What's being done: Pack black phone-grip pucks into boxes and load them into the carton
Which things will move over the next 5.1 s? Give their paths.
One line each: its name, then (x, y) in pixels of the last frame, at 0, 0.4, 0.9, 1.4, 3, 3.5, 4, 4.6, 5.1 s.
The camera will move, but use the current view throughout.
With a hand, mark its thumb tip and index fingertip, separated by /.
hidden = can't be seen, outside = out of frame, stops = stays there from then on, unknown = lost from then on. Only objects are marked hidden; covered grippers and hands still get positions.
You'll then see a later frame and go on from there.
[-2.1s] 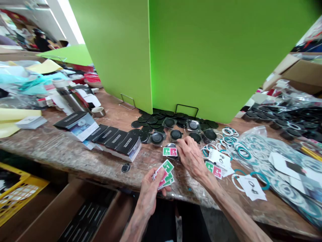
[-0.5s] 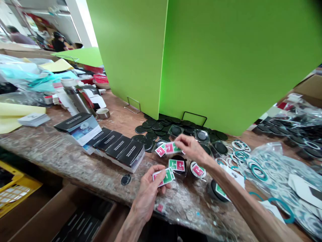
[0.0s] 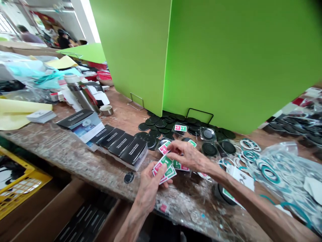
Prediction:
green and pink card: (162, 165) (174, 165) (194, 155) (210, 147) stops
green and pink card: hidden hidden (183, 161) (207, 131) stops
green and pink card: (169, 174) (179, 173) (186, 175) (177, 176) (229, 147) stops
white ring: hidden hidden hidden hidden hidden hidden hidden (194, 187) (181, 192)
teal ring: hidden hidden hidden hidden hidden hidden hidden (196, 196) (182, 198)
white ring: hidden hidden hidden hidden hidden hidden hidden (189, 213) (170, 216)
left hand: (168, 164)/(165, 169) (184, 167)/(180, 171) (195, 167)/(191, 170) (188, 168)/(185, 174) (181, 183)/(174, 177) (179, 183)/(176, 180) (180, 182)/(173, 177) (184, 187)/(194, 185) (179, 197)/(182, 192)
right hand: (169, 150)/(169, 153) (181, 156)/(184, 161) (204, 150)/(202, 150) (213, 125)/(213, 124) (239, 151)/(242, 150) (248, 149)/(251, 149) (288, 139)/(286, 141) (204, 192)/(198, 188) (192, 189)/(191, 194)

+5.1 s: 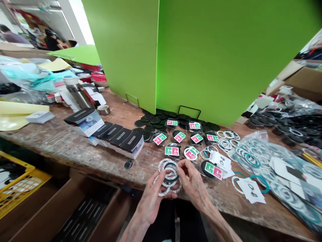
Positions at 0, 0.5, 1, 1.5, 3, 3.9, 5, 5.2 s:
white ring: (170, 169) (172, 153) stops
teal ring: (171, 173) (161, 172) (160, 173) (160, 155) (158, 138) stops
white ring: hidden hidden hidden (149, 162) (178, 136) stops
white ring: hidden hidden hidden (151, 171) (169, 150) (195, 139) stops
teal ring: hidden hidden hidden hidden hidden (175, 149) (212, 136) (212, 136)
white ring: hidden hidden hidden hidden (172, 158) (178, 159) (186, 153) (187, 151)
white ring: (162, 186) (155, 186) (151, 183) (146, 179) (161, 161) (169, 159) (176, 155) (175, 155)
left hand: (168, 171)/(172, 171) (156, 170)/(159, 171) (155, 166)/(159, 167) (146, 163)/(151, 165) (167, 146)/(170, 146) (178, 144)/(179, 144) (190, 144)/(186, 140) (188, 143)/(184, 140)
right hand: (178, 166)/(178, 170) (178, 150)/(177, 154) (159, 159)/(160, 164) (159, 146)/(159, 150) (173, 143)/(173, 147) (198, 132)/(197, 135) (197, 143)/(198, 149) (196, 140)/(197, 145)

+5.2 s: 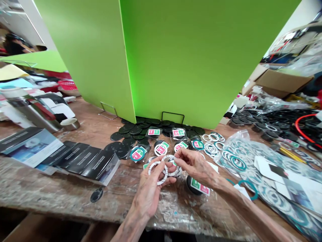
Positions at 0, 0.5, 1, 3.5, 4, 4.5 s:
white ring: (172, 165) (179, 132) stops
white ring: (158, 173) (150, 170) (145, 168) (154, 131) stops
printed product box: (283, 176) (283, 176) (283, 176) (294, 177) (298, 176) (321, 165)
left hand: (167, 161)/(164, 156) (153, 160)/(155, 158) (143, 160)/(147, 157) unknown
right hand: (176, 155)/(178, 161) (182, 128)/(181, 130) (144, 163)/(148, 165) (321, 191)/outside outside/(320, 184) outside

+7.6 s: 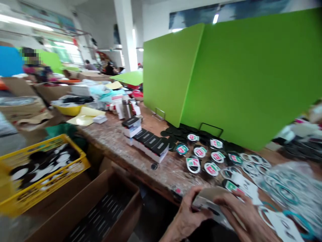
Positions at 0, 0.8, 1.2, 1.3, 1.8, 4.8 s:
printed product box: (214, 204) (201, 186) (208, 191) (208, 190) (211, 193) hidden
left hand: (214, 216)/(207, 191) (198, 185)/(191, 173) (205, 197)/(204, 183) (205, 198)/(205, 184) (212, 201)/(207, 181) unknown
right hand: (224, 207)/(214, 200) (217, 202)/(206, 192) (234, 196)/(231, 178) (229, 193)/(226, 176) (224, 192)/(221, 189) (277, 159)/(280, 161)

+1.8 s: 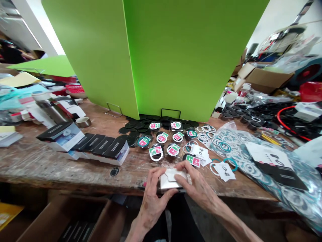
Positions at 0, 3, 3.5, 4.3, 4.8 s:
teal ring: hidden hidden (211, 135) (191, 160) (178, 190)
bagged black puck with card: (191, 161) (191, 161) (191, 161) (191, 161) (178, 191)
printed product box: (173, 179) hidden hidden (150, 184) (157, 197)
right hand: (179, 176)/(178, 174) (219, 128)/(221, 129) (215, 135)/(215, 139) (192, 170)/(185, 156) (182, 207)/(174, 186)

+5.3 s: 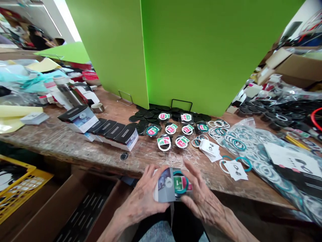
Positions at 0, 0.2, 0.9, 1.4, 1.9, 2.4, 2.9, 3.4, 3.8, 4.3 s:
teal ring: (180, 183) (182, 172) hidden hidden hidden hidden hidden hidden hidden hidden
bagged black puck with card: (180, 184) (182, 173) (185, 166) (185, 166) (185, 166) (185, 166) (185, 166) (183, 166) (188, 165) hidden
printed product box: (168, 186) (174, 176) (186, 163) (186, 163) (186, 163) (186, 163) (186, 163) (185, 165) (188, 164) (183, 169)
white instruction leaflet: (210, 148) (210, 148) (208, 147) (208, 149) (212, 149) (202, 127) (206, 125) (188, 152) hidden hidden
flat black disc: hidden hidden hidden hidden (144, 117) (161, 105) (199, 130) hidden hidden hidden
left hand: (164, 202)/(169, 167) (175, 189)/(171, 160) (185, 175)/(170, 151) (152, 115)/(149, 113) (152, 117)/(150, 114) (160, 100)/(160, 104) (179, 146)/(176, 138) (177, 166)/(175, 156) (178, 171)/(179, 160) (182, 178)/(180, 160)
right hand: (184, 196)/(182, 173) (194, 180)/(189, 169) (215, 149)/(210, 141) (210, 148)/(211, 144) (217, 145)/(216, 146) (210, 123)/(209, 126) (207, 131)/(205, 128) (194, 165)/(186, 156) (204, 167)/(202, 153) (194, 180)/(193, 165)

